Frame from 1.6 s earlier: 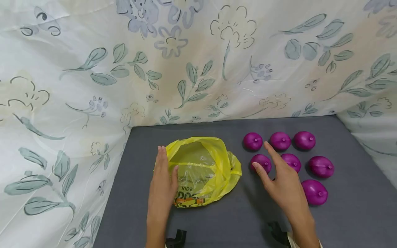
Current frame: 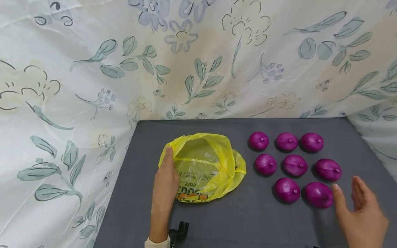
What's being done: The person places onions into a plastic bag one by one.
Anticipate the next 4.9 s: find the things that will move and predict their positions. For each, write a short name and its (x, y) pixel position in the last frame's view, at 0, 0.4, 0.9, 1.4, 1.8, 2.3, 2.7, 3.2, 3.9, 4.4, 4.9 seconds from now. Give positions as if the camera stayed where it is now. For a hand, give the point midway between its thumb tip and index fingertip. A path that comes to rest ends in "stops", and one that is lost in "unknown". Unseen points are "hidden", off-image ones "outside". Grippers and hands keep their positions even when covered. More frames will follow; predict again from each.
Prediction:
purple onion: (319, 195) (319, 195) (318, 195) (316, 193) (319, 192) (320, 189) (309, 186) (289, 180) (265, 174) (251, 169) (241, 165)
right hand: (352, 182) (336, 188) (327, 191) (325, 191) (330, 189) (331, 184) (319, 181) (297, 176) (272, 171) (259, 169) (248, 166)

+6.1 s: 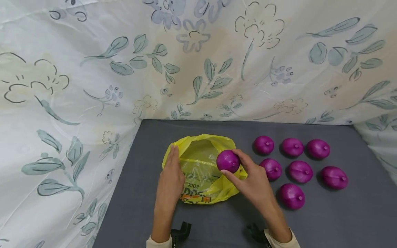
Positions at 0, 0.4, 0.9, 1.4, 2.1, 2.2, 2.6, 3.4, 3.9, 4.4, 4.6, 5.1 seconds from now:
purple onion: (228, 162) (217, 160) (207, 156) (203, 153) (194, 152) (193, 152) (191, 151) (189, 153) stops
right hand: (229, 162) (217, 160) (206, 156) (200, 152) (192, 152) (192, 152) (188, 150) (186, 152) (192, 151) (212, 138) (227, 130) (279, 121)

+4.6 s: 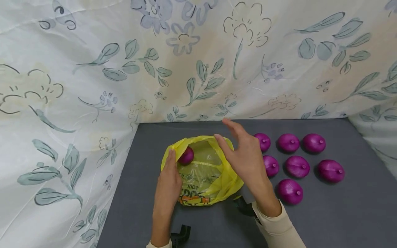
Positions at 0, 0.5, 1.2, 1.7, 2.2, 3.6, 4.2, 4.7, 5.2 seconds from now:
purple onion: (331, 171) (331, 171) (331, 171) (331, 171) (331, 171) (330, 171) (331, 171) (334, 166) (332, 158)
right hand: (221, 129) (270, 117) (346, 118) (371, 135) (366, 149) (339, 167) (339, 166) (342, 161) (339, 154)

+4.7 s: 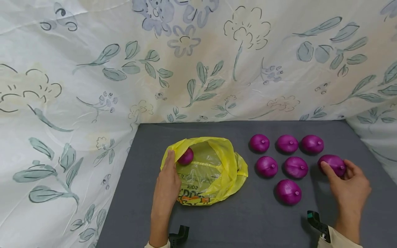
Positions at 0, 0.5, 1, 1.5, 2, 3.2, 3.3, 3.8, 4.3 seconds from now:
purple onion: (332, 166) (330, 158) (329, 152) (313, 142) (290, 137) (236, 144) (233, 144) (222, 151) (209, 154)
right hand: (340, 161) (337, 154) (336, 148) (319, 139) (294, 134) (238, 142) (235, 143) (223, 149) (209, 151)

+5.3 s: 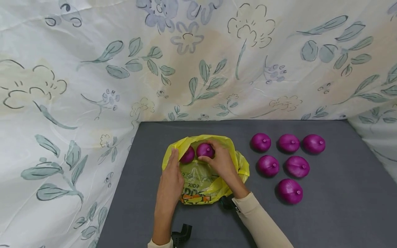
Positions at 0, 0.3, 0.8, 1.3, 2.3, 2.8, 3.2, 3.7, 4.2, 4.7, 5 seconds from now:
right hand: (203, 150) (204, 150) (204, 150) (210, 148) (261, 132) (307, 135) (332, 152) (328, 174) (316, 186) (304, 188) (299, 190)

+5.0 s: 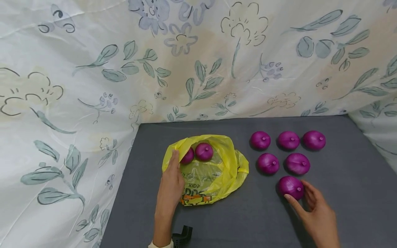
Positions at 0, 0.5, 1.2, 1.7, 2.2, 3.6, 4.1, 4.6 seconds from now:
purple onion: (291, 188) (291, 188) (289, 182) (287, 176) (279, 163) (256, 139) (238, 144) (226, 147)
right hand: (299, 187) (297, 187) (297, 182) (297, 177) (290, 163) (263, 140) (244, 145) (230, 148)

